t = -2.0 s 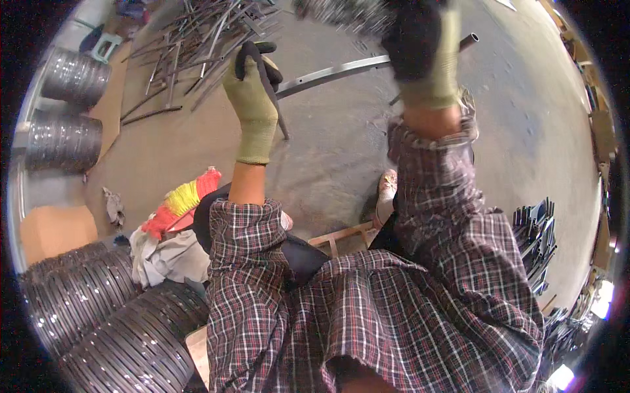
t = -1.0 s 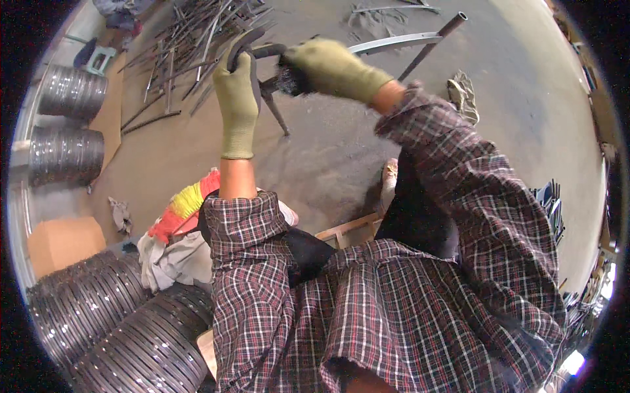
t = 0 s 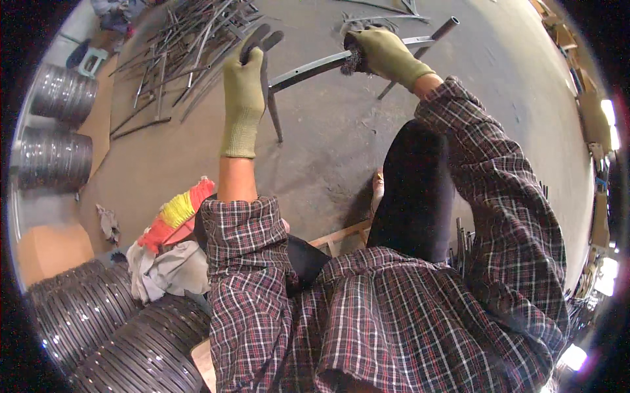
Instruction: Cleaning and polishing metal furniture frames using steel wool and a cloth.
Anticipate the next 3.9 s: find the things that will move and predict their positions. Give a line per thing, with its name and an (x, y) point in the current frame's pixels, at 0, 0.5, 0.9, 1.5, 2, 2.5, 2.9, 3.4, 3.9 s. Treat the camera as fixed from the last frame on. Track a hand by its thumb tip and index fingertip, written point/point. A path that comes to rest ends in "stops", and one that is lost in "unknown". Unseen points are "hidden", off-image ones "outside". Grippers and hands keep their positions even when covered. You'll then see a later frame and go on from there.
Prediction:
H-shaped metal tube frame: (349, 56) (345, 57) (359, 51) (365, 49) (362, 46) (365, 49) (370, 51) (376, 51) (355, 58)
steel wool ball: (356, 54) (353, 61) (363, 53) (371, 52) (375, 47) (294, 84) (362, 56) (322, 70) (354, 64)
left hand: (258, 47)/(260, 37) (265, 51)/(273, 38) (269, 51)/(275, 34) (282, 44)/(294, 31) (278, 32)/(294, 22) (263, 34)/(278, 31) (266, 38)/(284, 42) (275, 42)/(296, 39) (244, 52)/(249, 41)
right hand: (334, 70)/(347, 52) (349, 69)/(351, 53) (353, 69)/(360, 50) (360, 65)/(370, 51) (367, 53)/(364, 38) (295, 74)/(297, 63) (375, 44)/(350, 35) (345, 54)/(331, 57) (379, 48)/(360, 51)

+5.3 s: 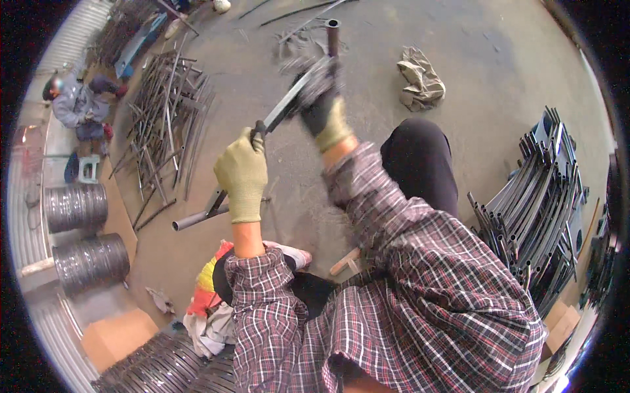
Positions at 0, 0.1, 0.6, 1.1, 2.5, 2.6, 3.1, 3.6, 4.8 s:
H-shaped metal tube frame: (268, 122) (271, 124) (272, 119) (270, 119) (276, 124) stops
steel wool ball: (310, 77) (326, 73) (278, 112) (276, 120) (340, 43) (341, 33) (338, 49) (346, 41) (214, 213)
left hand: (259, 131)/(250, 137) (262, 131)/(252, 139) (261, 130)/(248, 122) (259, 126)/(244, 117) (266, 131)/(259, 130) (266, 132)/(260, 131) (270, 124)/(263, 128) (273, 124)/(265, 127) (298, 130)/(280, 129)
right hand: (330, 68)/(311, 70) (327, 65)/(311, 70) (284, 86)/(282, 91) (291, 102)/(286, 104) (351, 49)/(347, 40) (347, 49)/(346, 39) (340, 34)/(346, 32) (352, 35)/(351, 29) (186, 204)/(193, 195)

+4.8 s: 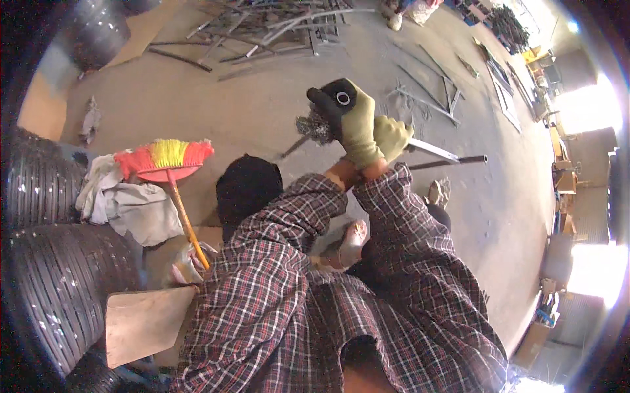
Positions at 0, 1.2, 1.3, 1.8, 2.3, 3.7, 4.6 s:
H-shaped metal tube frame: (389, 138) (395, 143) (399, 143) (398, 141) (398, 139) (340, 117) (346, 141)
steel wool ball: (317, 126) (367, 87) (332, 98) (331, 89) (434, 181) (440, 166) (432, 165)
left hand: (390, 153)/(385, 140) (401, 154)/(397, 140) (402, 154)/(399, 140) (400, 148)/(397, 134) (405, 151)/(394, 136) (346, 98)/(352, 110) (377, 165)/(362, 150)
right hand: (314, 91)/(322, 95) (386, 85)/(367, 80) (385, 90)/(365, 80) (374, 67)/(362, 53) (465, 182)/(456, 169) (426, 160)/(456, 153) (429, 162)/(443, 153)

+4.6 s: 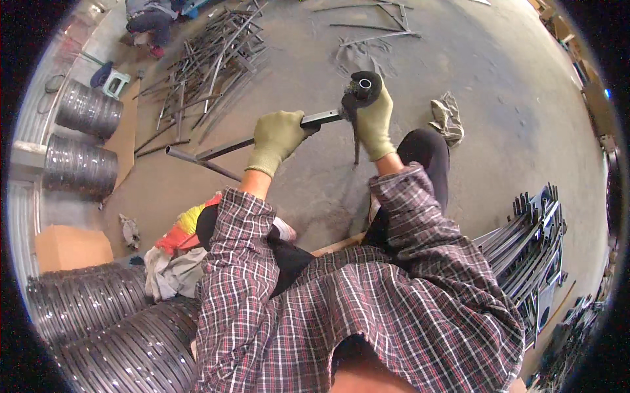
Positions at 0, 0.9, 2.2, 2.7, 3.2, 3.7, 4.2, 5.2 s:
H-shaped metal tube frame: (276, 130) (281, 129) (289, 119) (287, 115) (285, 111) (239, 93) (222, 81) (240, 98)
steel wool ball: (356, 92) (364, 90) (370, 103) (339, 107) (379, 112) (405, 215) hidden hidden
blue cloth: (442, 183) (442, 183) (442, 183) (442, 183) (442, 183) (442, 183) (436, 189) (317, 34)
left hand: (315, 128)/(296, 126) (320, 126)/(304, 121) (254, 135)/(246, 129) (258, 133)/(249, 123) (257, 128)/(247, 117) (216, 131)/(203, 121) (216, 127)/(213, 126) (213, 128)/(199, 119)
right hand: (351, 92)/(357, 75) (357, 95)/(373, 76) (385, 99)/(388, 82) (334, 110)/(325, 90) (373, 117)/(369, 91) (400, 216)/(409, 206) (421, 206)/(428, 204) (330, 20)/(326, 3)

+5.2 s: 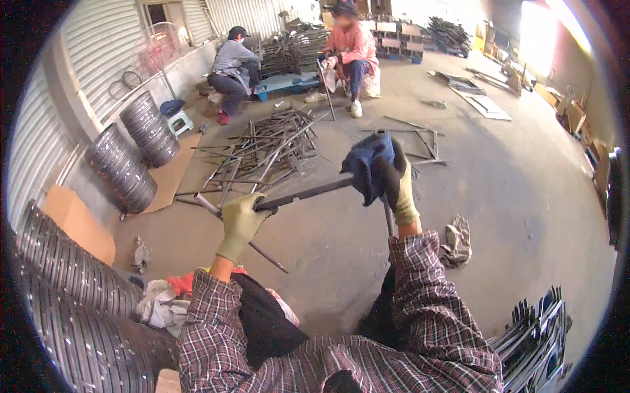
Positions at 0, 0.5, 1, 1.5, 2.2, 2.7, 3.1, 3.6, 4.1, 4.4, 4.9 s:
H-shaped metal tube frame: (300, 196) (281, 188) (273, 202) (294, 215) (325, 215) (318, 222) (315, 223) (318, 230) (319, 232) (326, 231) (309, 216)
blue cloth: (369, 165) (347, 203) (330, 221) (417, 211) (325, 270) (314, 260) (306, 249) (324, 225) (339, 210) (351, 199) (346, 200)
left hand: (273, 211)/(265, 199) (266, 193)/(278, 191) (268, 188)/(277, 195) (284, 187)/(290, 196) (327, 199)/(337, 209) (299, 268)/(304, 250) (281, 255)/(291, 268) (245, 261)/(260, 283) (246, 260)/(260, 282) (240, 256)/(252, 279) (250, 200)/(241, 187)
right hand: (380, 156)/(379, 140) (347, 192)/(350, 188) (326, 212)/(333, 203) (385, 206)/(373, 187) (319, 272)/(322, 271) (311, 258)/(308, 255) (304, 275)/(291, 261) (297, 257)/(295, 253) (313, 240)/(306, 234) (347, 209)/(340, 201) (344, 208)/(337, 196)

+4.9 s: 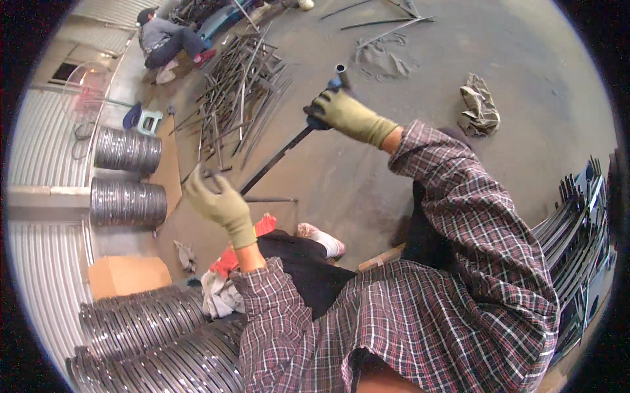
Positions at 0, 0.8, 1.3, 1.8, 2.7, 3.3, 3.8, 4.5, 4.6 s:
H-shaped metal tube frame: (288, 147) (279, 140) stops
blue cloth: (323, 106) (336, 88) (338, 87) (335, 88) (336, 87) (335, 87) (334, 90) stops
left hand: (215, 171)/(198, 165) (303, 130)/(289, 128) (307, 126)/(293, 129) (304, 126)/(291, 130) (304, 127)/(291, 129) (310, 126)/(295, 113) (319, 120)/(308, 118) stops
right hand: (327, 115)/(311, 106) (324, 84)/(320, 69) (326, 80)/(323, 71) (324, 82)/(321, 70) (325, 84)/(321, 69) (324, 84)/(319, 71) (322, 83)/(317, 68) (326, 85)/(326, 75) (325, 85)/(326, 74)

